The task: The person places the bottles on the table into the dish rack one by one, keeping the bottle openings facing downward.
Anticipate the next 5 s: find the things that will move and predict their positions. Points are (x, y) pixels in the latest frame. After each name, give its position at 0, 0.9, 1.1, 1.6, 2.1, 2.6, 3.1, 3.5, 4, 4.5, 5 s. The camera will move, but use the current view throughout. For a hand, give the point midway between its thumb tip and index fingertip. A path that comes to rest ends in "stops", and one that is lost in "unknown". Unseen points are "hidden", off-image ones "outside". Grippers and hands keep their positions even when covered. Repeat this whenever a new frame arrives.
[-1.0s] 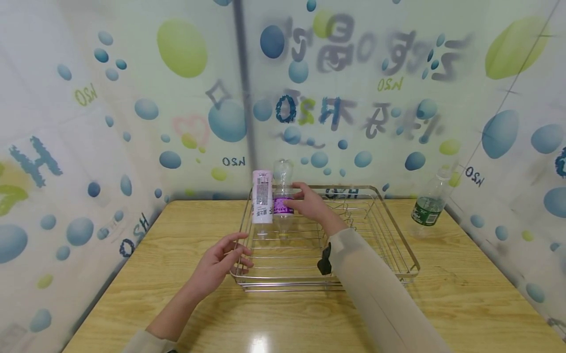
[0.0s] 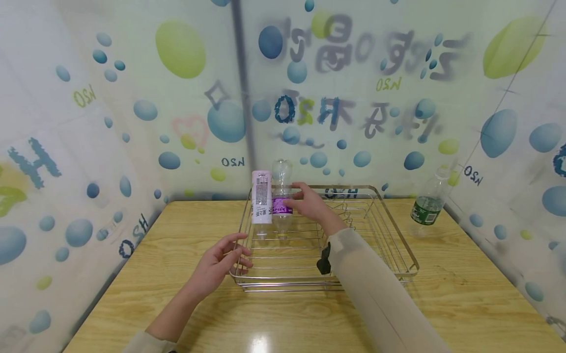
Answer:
clear plastic bottle with green label: (428, 208) (428, 208) (428, 208) (428, 208) (428, 208) (428, 208) (427, 208) (428, 207) (420, 196) (391, 198) (357, 216)
right hand: (284, 191) (308, 161) (324, 171) (372, 196) (434, 207) (441, 201) (432, 197) (431, 196) (420, 185) (387, 187) (346, 211)

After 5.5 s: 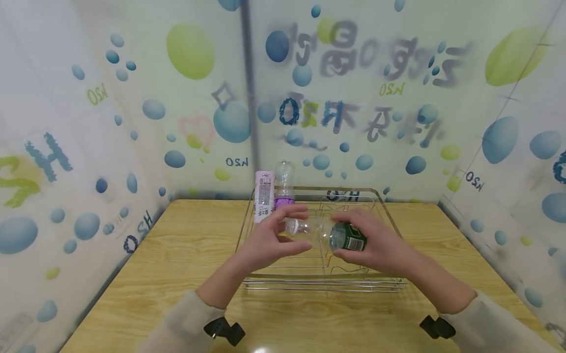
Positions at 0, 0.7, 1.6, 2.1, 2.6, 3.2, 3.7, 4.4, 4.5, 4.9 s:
clear plastic bottle with green label: (343, 235) (339, 242) (317, 229) (314, 228) (316, 217) (313, 216) (310, 210) (311, 213) (311, 213) (316, 209)
left hand: (304, 227) (309, 242) (282, 233) (293, 233) (299, 227) (299, 228) (300, 222) (302, 225) (301, 225) (281, 227)
right hand: (327, 235) (323, 243) (344, 222) (341, 217) (332, 188) (323, 184) (316, 198) (310, 203) (310, 203) (315, 199)

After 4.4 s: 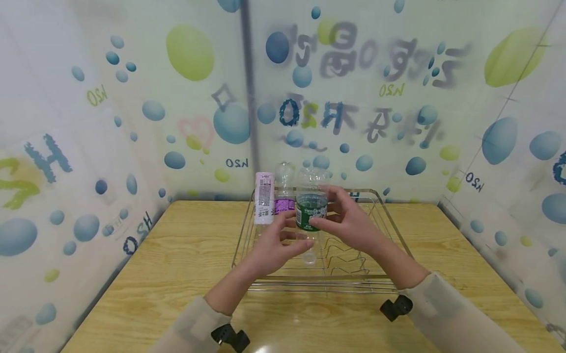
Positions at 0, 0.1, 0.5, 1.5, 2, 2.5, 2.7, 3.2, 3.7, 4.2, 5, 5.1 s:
clear plastic bottle with green label: (311, 214) (311, 214) (316, 210) (320, 207) (315, 194) (310, 174) (307, 173) (305, 175) (307, 183) (305, 191) stops
left hand: (303, 226) (302, 226) (281, 228) (242, 242) stops
right hand: (310, 204) (310, 203) (315, 200) (319, 196) (314, 181) (309, 162) (307, 160) (306, 163) (307, 170) (303, 179) (304, 183) (304, 183)

